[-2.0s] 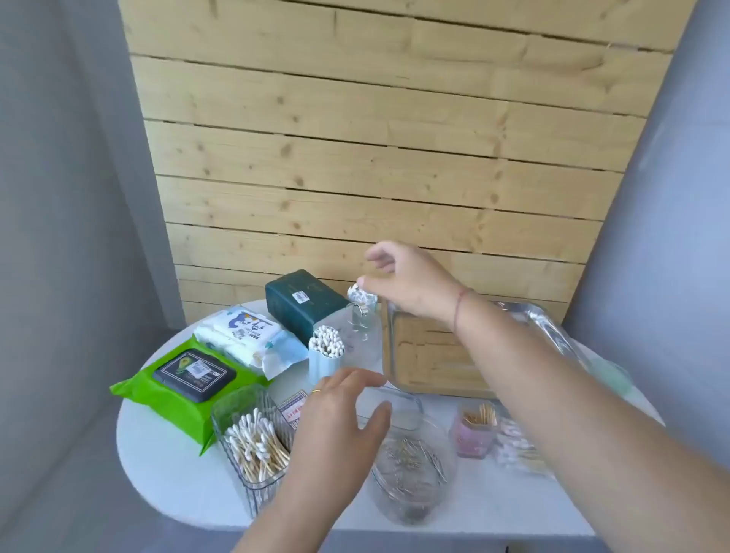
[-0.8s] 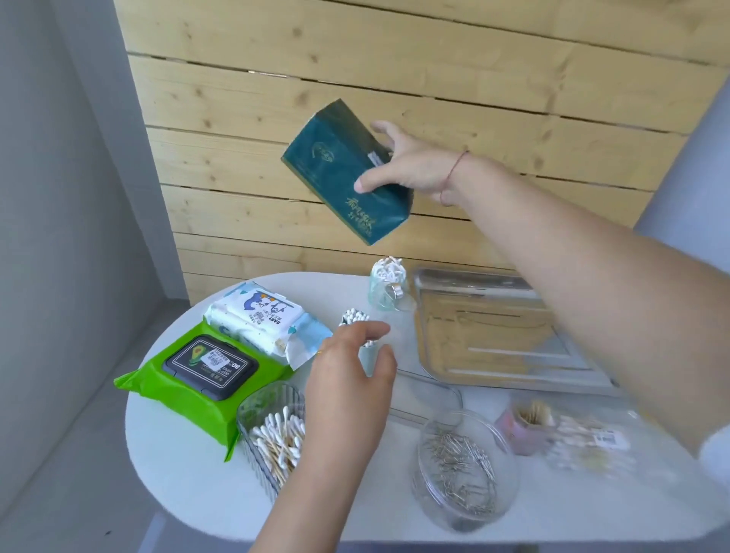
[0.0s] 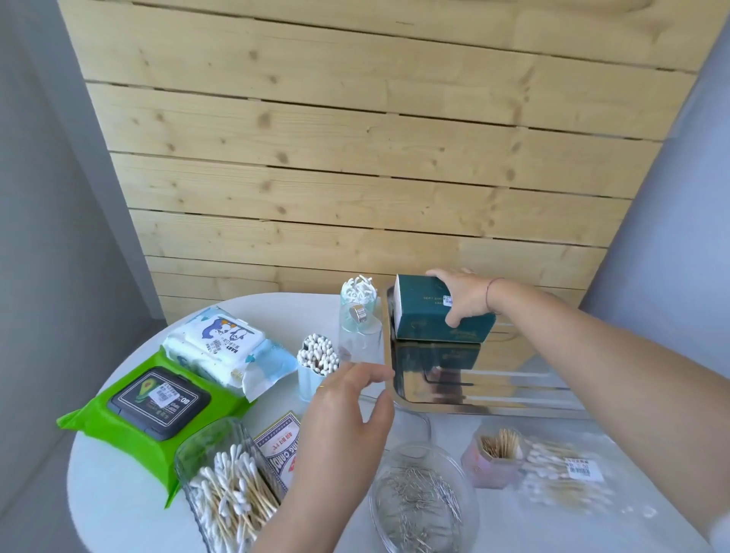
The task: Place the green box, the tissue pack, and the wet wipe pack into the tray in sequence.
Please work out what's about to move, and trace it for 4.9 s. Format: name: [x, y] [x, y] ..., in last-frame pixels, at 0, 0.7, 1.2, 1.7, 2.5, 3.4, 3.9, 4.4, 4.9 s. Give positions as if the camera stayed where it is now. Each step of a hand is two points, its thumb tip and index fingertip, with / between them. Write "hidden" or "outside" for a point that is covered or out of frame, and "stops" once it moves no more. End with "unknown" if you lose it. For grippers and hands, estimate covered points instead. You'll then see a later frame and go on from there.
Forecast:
dark green box: [439, 309] [420, 313] stops
white and blue tissue pack: [228, 350] [228, 350] [210, 345] [276, 202] [435, 357] [443, 363] [450, 372] stops
bright green wet wipe pack: [154, 413] [154, 413] [154, 413] [154, 413] [154, 413] [154, 413] [155, 414] [147, 395] [280, 209]
left hand: [389, 387]/[400, 370] [376, 384]/[385, 364] unknown
right hand: [448, 322]/[427, 273] [288, 270]/[296, 225] [204, 359]/[223, 335] [280, 210]/[300, 190] [447, 366]/[428, 303] [459, 359]/[446, 321] [182, 397]/[214, 406] [148, 403]/[197, 372] [317, 195]/[326, 169]

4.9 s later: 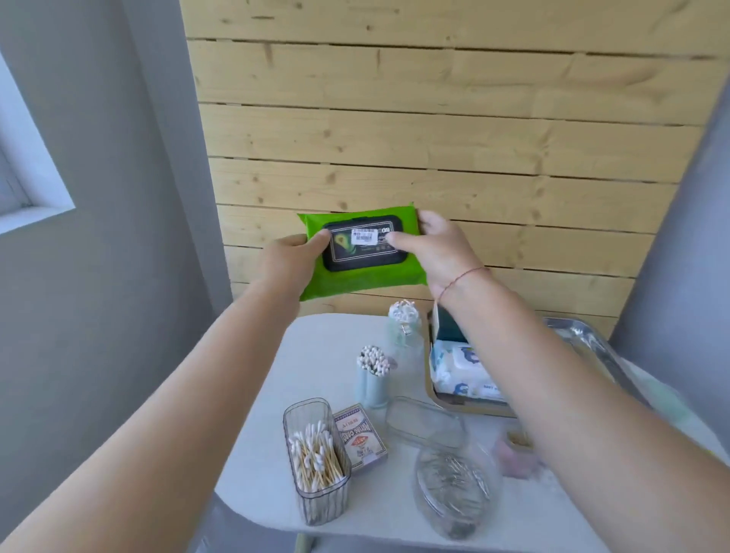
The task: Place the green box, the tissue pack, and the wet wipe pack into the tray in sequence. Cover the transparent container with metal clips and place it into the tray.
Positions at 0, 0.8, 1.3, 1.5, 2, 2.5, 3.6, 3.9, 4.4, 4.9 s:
bright green wet wipe pack: [362, 250] [502, 347] [490, 347] stops
clear round container of metal clips: [456, 488] [456, 488] [456, 488] [456, 488] [456, 488] [461, 482] [545, 481] [563, 481] [585, 485] [587, 493]
clear round lid: hidden hidden hidden hidden hidden hidden [689, 504] outside outside [639, 481]
left hand: [329, 229]/[329, 254] [463, 338]/[459, 333] [465, 331]/[452, 315] [463, 333]/[453, 317] [514, 471]/[462, 369] [513, 545]/[417, 425] outside/[515, 421] outside/[536, 417] outside/[552, 411] outside/[553, 396]
right hand: [385, 240]/[392, 222] [518, 335]/[521, 335] [502, 330]/[514, 337] [504, 330]/[510, 338] [505, 379]/[496, 366] [464, 382]/[449, 383] [657, 524]/[705, 453] outside outside/[667, 399] outside/[565, 418]

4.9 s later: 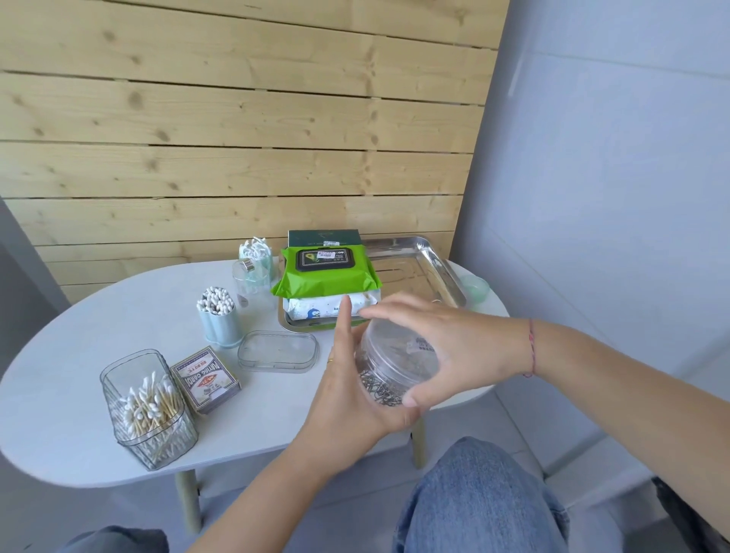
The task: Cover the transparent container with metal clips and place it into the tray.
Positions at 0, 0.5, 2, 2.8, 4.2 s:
clear round container of metal clips: [390, 367] [368, 351] [363, 325] [423, 253] [405, 252]
clear round lid: [404, 344] [380, 320] [366, 302] [422, 234] [407, 242]
left hand: [424, 407]/[345, 294] [328, 307]/[392, 313] [303, 296]/[371, 293] [350, 253]/[358, 249] [321, 350]/[339, 320]
right hand: [402, 402]/[355, 311] [371, 380]/[327, 283] [339, 335]/[330, 261] [401, 252]/[424, 211] [357, 363]/[353, 310]

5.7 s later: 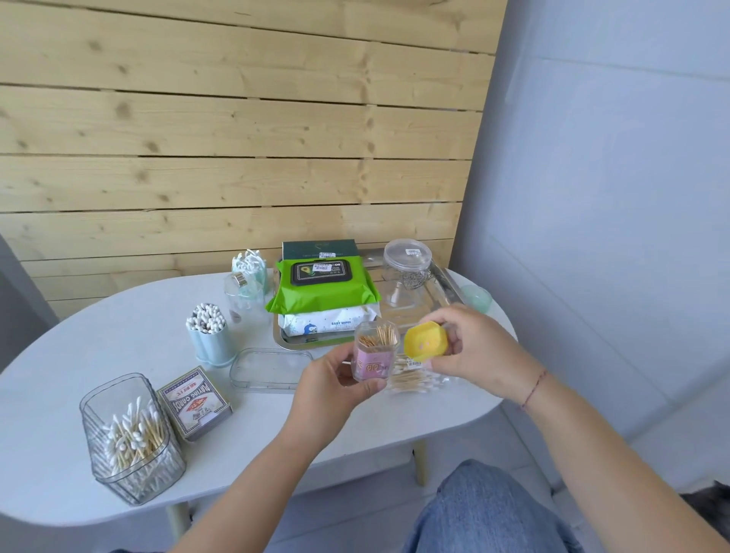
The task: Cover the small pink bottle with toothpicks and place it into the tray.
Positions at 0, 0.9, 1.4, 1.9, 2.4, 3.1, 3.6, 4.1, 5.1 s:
small pink toothpick bottle: [373, 353] [361, 349] [364, 346] [360, 351] [362, 359] [359, 326] [364, 328] [348, 355] [431, 287]
yellow cap with pink paw top: [425, 341] [366, 315] [374, 311] [368, 317] [369, 327] [371, 285] [367, 283] [351, 327] [431, 269]
left hand: [384, 383]/[379, 356] [379, 374]/[374, 345] [380, 373]/[376, 346] [373, 376]/[369, 359] [374, 384]/[371, 372] [364, 326]/[373, 312] [368, 317]/[383, 307] [363, 314]/[378, 326] [436, 283]/[442, 272]
right hand: [422, 366]/[416, 333] [365, 337]/[343, 298] [373, 334]/[353, 298] [363, 341]/[344, 300] [362, 351]/[359, 324] [364, 306]/[346, 272] [355, 300]/[337, 266] [352, 347]/[339, 302] [430, 287]/[432, 268]

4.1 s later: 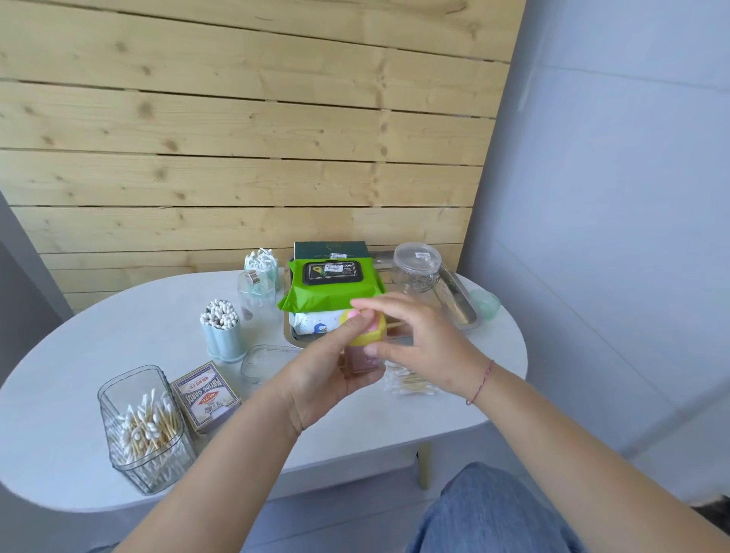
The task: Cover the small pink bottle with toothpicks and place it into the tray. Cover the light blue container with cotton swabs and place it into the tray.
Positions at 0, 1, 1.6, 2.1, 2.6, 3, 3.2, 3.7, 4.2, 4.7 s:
small pink toothpick bottle: [363, 353] [441, 290] [443, 285] [444, 283] [456, 311] stops
yellow cap with pink paw top: [364, 326] [441, 273] [441, 269] [441, 270] [455, 295] stops
translucent green lid: [482, 303] [482, 303] [482, 303] [482, 303] [482, 303] [482, 303] [488, 301] [500, 274] [336, 302] [319, 259]
left hand: [377, 314]/[391, 327] [446, 287]/[453, 276] [447, 290]/[453, 279] [431, 303]/[429, 294] [448, 318]/[461, 301] [434, 313]/[441, 299] [411, 348]/[438, 330] [324, 380]/[350, 365] [229, 312]/[200, 289] [220, 259]/[220, 235]
right hand: [365, 347]/[353, 301] [439, 291]/[442, 272] [448, 287]/[449, 263] [448, 284]/[450, 258] [448, 311]/[449, 290] [502, 308]/[488, 272] [482, 324]/[477, 287] [479, 289]/[506, 248] [328, 312]/[333, 282] [314, 270]/[313, 247]

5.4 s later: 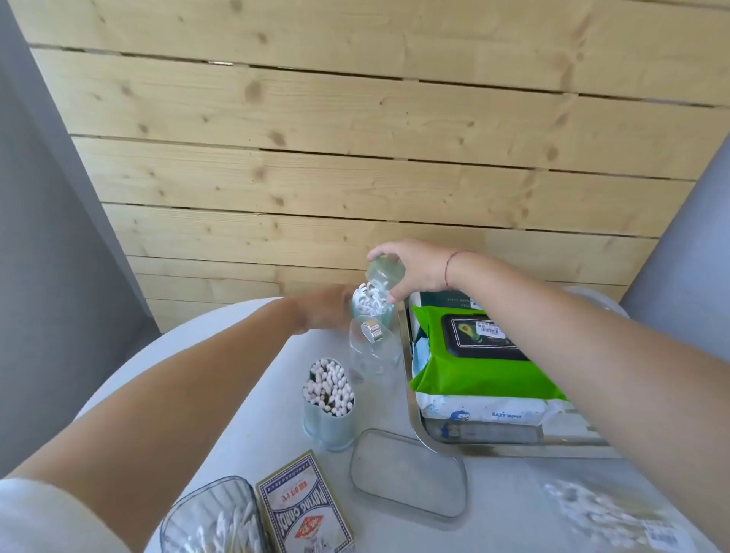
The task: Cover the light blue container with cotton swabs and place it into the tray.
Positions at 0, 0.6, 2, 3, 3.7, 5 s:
light blue-green swab container: [372, 306] [463, 266] [615, 474] [613, 481] [601, 468] [608, 426]
translucent green lid: [386, 271] [702, 229] hidden hidden hidden hidden
left hand: [370, 328]/[381, 310] [516, 313]/[482, 243] [659, 551]/[625, 384] outside/[605, 369] [674, 546]/[605, 397] [697, 489]/[633, 369]
right hand: [385, 300]/[368, 256] [537, 267]/[510, 180] outside/[680, 297] [677, 543]/[597, 367] [703, 539]/[585, 373] [616, 429]/[565, 302]

